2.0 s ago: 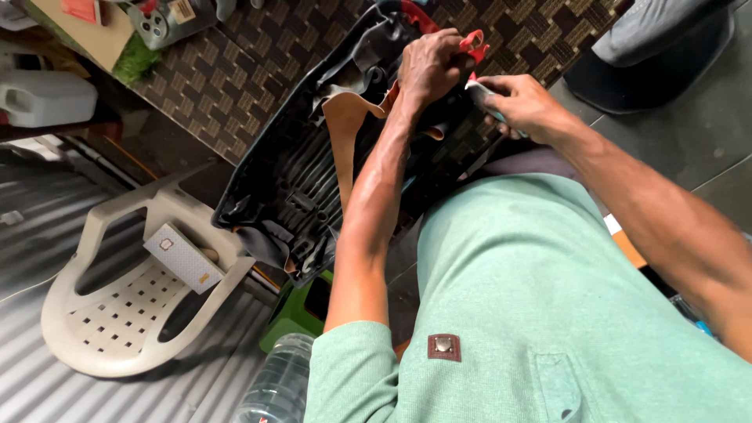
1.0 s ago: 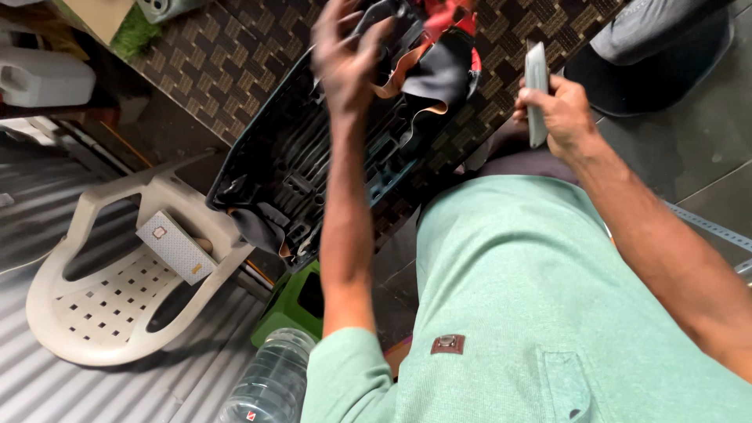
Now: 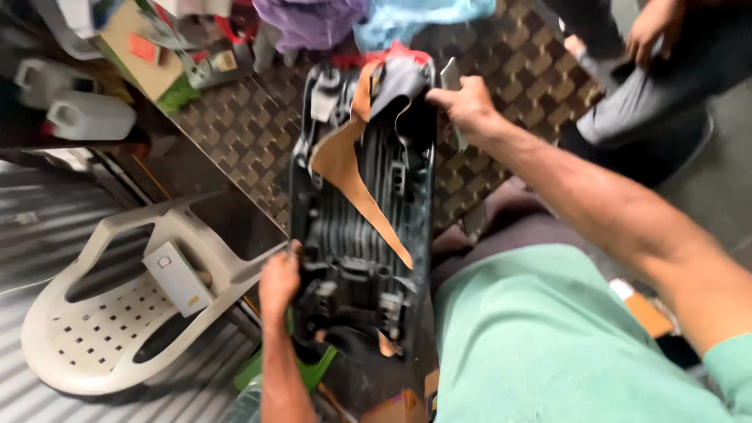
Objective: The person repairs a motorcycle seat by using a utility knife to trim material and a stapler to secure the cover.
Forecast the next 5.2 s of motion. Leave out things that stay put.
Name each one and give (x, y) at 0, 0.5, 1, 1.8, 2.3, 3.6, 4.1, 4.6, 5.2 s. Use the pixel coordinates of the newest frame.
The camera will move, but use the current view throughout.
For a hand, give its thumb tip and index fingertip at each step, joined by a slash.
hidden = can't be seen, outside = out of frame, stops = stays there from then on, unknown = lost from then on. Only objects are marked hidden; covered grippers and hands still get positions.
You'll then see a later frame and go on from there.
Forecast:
black motorcycle seat with red cover: (362, 206) (346, 179) (342, 172) (359, 190) (369, 196) (367, 199) (366, 196) (360, 195) (362, 201)
grey utility knife: (454, 100) (342, 57) (425, 116) (460, 103) (419, 99) (388, 87) (383, 89) (380, 95) (391, 113)
tan and black leather strip: (340, 159) (340, 159) (286, 106) (282, 142) (301, 150) (308, 168) (299, 173) (300, 182) (305, 191)
left hand: (298, 242)/(294, 260) (320, 231)/(317, 226) (324, 130)/(308, 130) (368, 94)/(348, 100) (372, 86)/(357, 109) (352, 88)/(351, 108) (348, 90)/(350, 90) (344, 90)/(349, 87) (341, 87)/(343, 86)
right hand: (430, 90)/(435, 96) (333, 84)/(346, 68) (405, 112)/(410, 111) (449, 99)/(441, 94) (415, 95)/(403, 75) (397, 90)/(383, 69) (388, 84)/(374, 72) (382, 96)/(377, 89) (395, 117)/(383, 96)

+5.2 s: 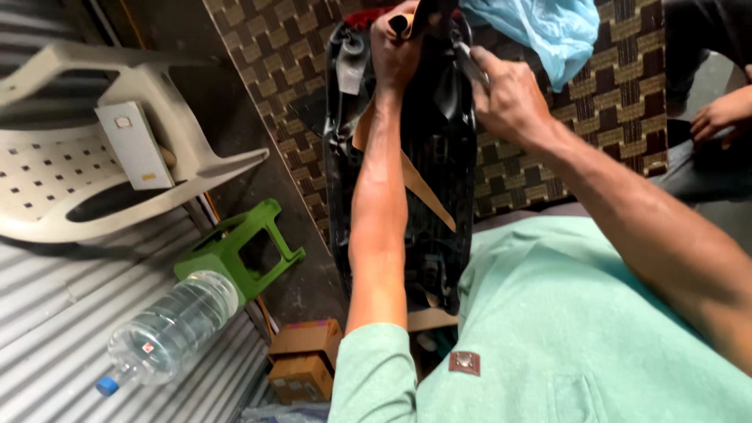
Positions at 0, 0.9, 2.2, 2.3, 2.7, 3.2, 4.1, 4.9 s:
grey utility knife: (474, 68) (495, 41) (481, 77) (479, 96) (500, 90) (500, 89) (464, 105) (483, 125)
tan and black leather strip: (363, 129) (367, 118) (367, 124) (365, 118) (370, 133) (377, 115) (377, 124) (392, 109)
left hand: (431, 10)/(432, 9) (459, 33)/(425, 30) (408, 42)/(411, 44) (400, 31)/(402, 36) (400, 51)/(356, 41) (466, 74)/(441, 80) (440, 82)/(440, 75) (412, 71)/(418, 73)
right hand: (478, 75)/(473, 44) (505, 52)/(502, 15) (487, 90)/(482, 58) (490, 105)/(474, 87) (508, 97)/(500, 65) (508, 99)/(503, 68) (471, 116)/(463, 87) (486, 143)/(490, 114)

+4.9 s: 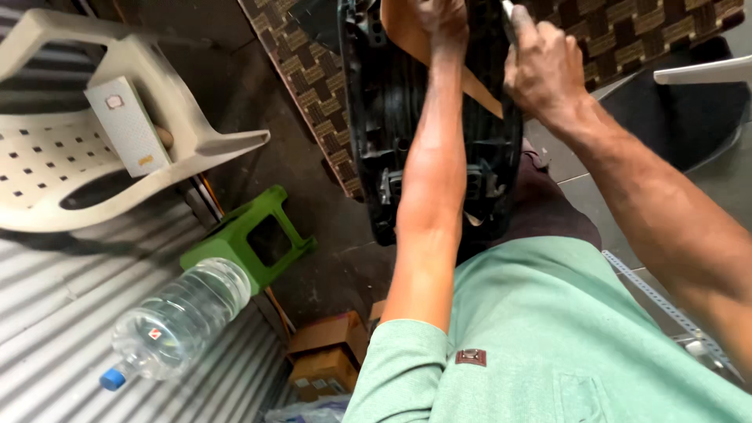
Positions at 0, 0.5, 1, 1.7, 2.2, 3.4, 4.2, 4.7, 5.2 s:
black motorcycle seat with red cover: (423, 88) (445, 81) (503, 34) (503, 34) (503, 34) (351, 39) (350, 100) (343, 127) (341, 122)
grey utility knife: (510, 21) (512, 63) (638, 80) (637, 73) (640, 79) outside (548, 62) (463, 90) (449, 85)
tan and black leather strip: (405, 29) (393, 28) outside (442, 29) hidden hidden hidden hidden hidden
left hand: outside outside outside (429, 31)/(417, 1) (380, 42)/(341, 16) (266, 48)/(282, 37) (436, 67)/(407, 53) (424, 64)/(425, 54) (422, 62)/(425, 52)
right hand: (514, 42)/(516, 7) (517, 77)/(519, 42) (639, 87)/(644, 64) (637, 84)/(641, 61) (639, 99)/(646, 72) outside (547, 79)/(547, 51) (468, 103)/(461, 70) (465, 104)/(451, 78)

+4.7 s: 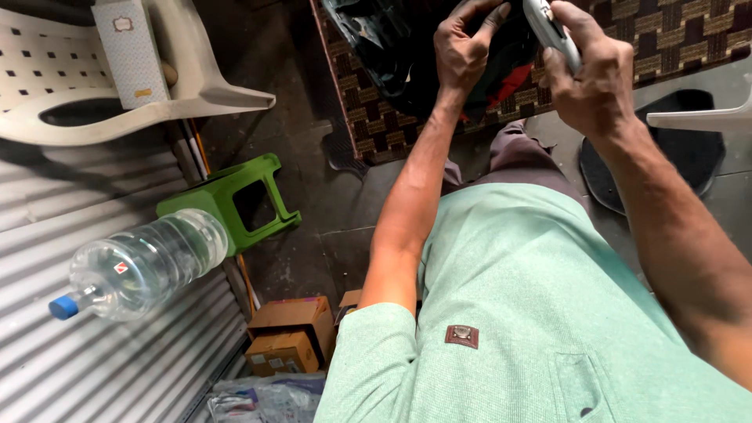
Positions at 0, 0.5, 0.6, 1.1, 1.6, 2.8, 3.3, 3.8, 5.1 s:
black motorcycle seat with red cover: (411, 47) (408, 43) (410, 44) (414, 36) (416, 27) (407, 41) (416, 33) (418, 23) (412, 27)
grey utility knife: (551, 32) (536, 25) (531, 32) (527, 32) (523, 17) (521, 21) (599, 32) (542, 26) (531, 26)
left hand: (501, 12)/(504, 2) (497, 12)/(502, 2) (498, 12)/(503, 3) (498, 11)/(502, 6) (495, 11)/(501, 3) (487, 5)/outside (512, 18)/outside (493, 9)/outside (484, 11)/(490, 3)
right hand: (551, 49)/(558, 6) (544, 53)/(543, 14) (540, 54)/(539, 12) (527, 56)/(536, 11) (530, 65)/(539, 24) (525, 40)/outside (593, 51)/(605, 14) (552, 50)/(554, 11) (530, 55)/(537, 24)

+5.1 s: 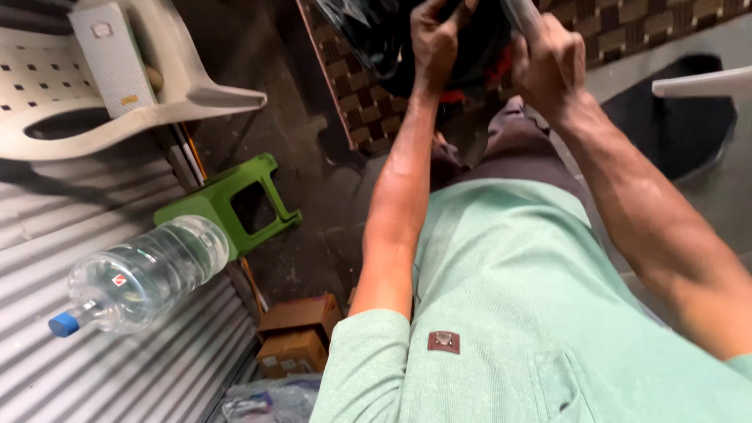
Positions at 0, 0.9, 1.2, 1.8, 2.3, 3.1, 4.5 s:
black motorcycle seat with red cover: (394, 33) (408, 33) (401, 35) (402, 45) (407, 45) (404, 36) (381, 4)
grey utility knife: (518, 16) (548, 45) (527, 29) (512, 27) (533, 36) (522, 66) outside
left hand: (469, 6)/outside (502, 23)/(488, 18) (489, 19)/(485, 25) (481, 28)/(482, 23) (486, 26)/(483, 20) (471, 19)/(470, 13) (392, 89)/(371, 80)
right hand: (520, 46)/(523, 14) (549, 60)/(553, 26) (533, 48)/(531, 16) (529, 53)/(529, 19) (545, 62)/(545, 35) (523, 82)/(525, 49) outside

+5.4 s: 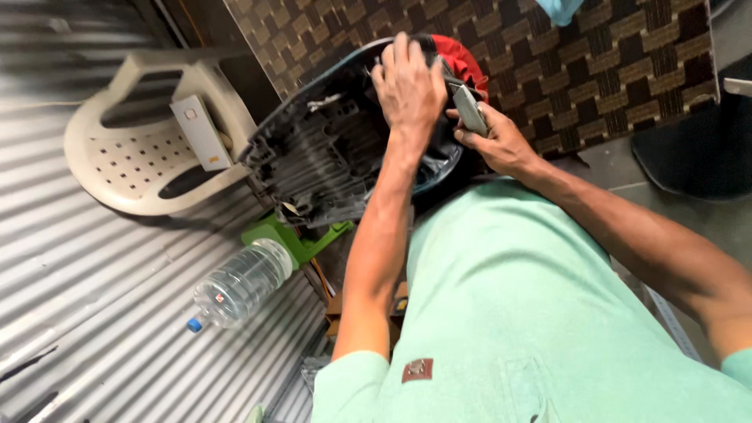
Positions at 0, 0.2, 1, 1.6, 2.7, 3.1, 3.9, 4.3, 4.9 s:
grey utility knife: (470, 112) (516, 98) (488, 47) (464, 70) (482, 51) (492, 49) (504, 50) (504, 50) (508, 38)
left hand: (443, 65)/(418, 48) (449, 91)/(425, 85) (455, 84)/(446, 86) (457, 86)/(454, 90) (457, 79)/(443, 87) (457, 85)/(447, 85) (466, 94)/(446, 87) stops
right hand: (462, 128)/(460, 109) (493, 114)/(494, 103) (489, 54)/(485, 37) (473, 73)/(460, 64) (486, 55)/(473, 40) (493, 55)/(482, 40) (507, 56)/(496, 44) (507, 54)/(499, 42) (509, 48)/(510, 31)

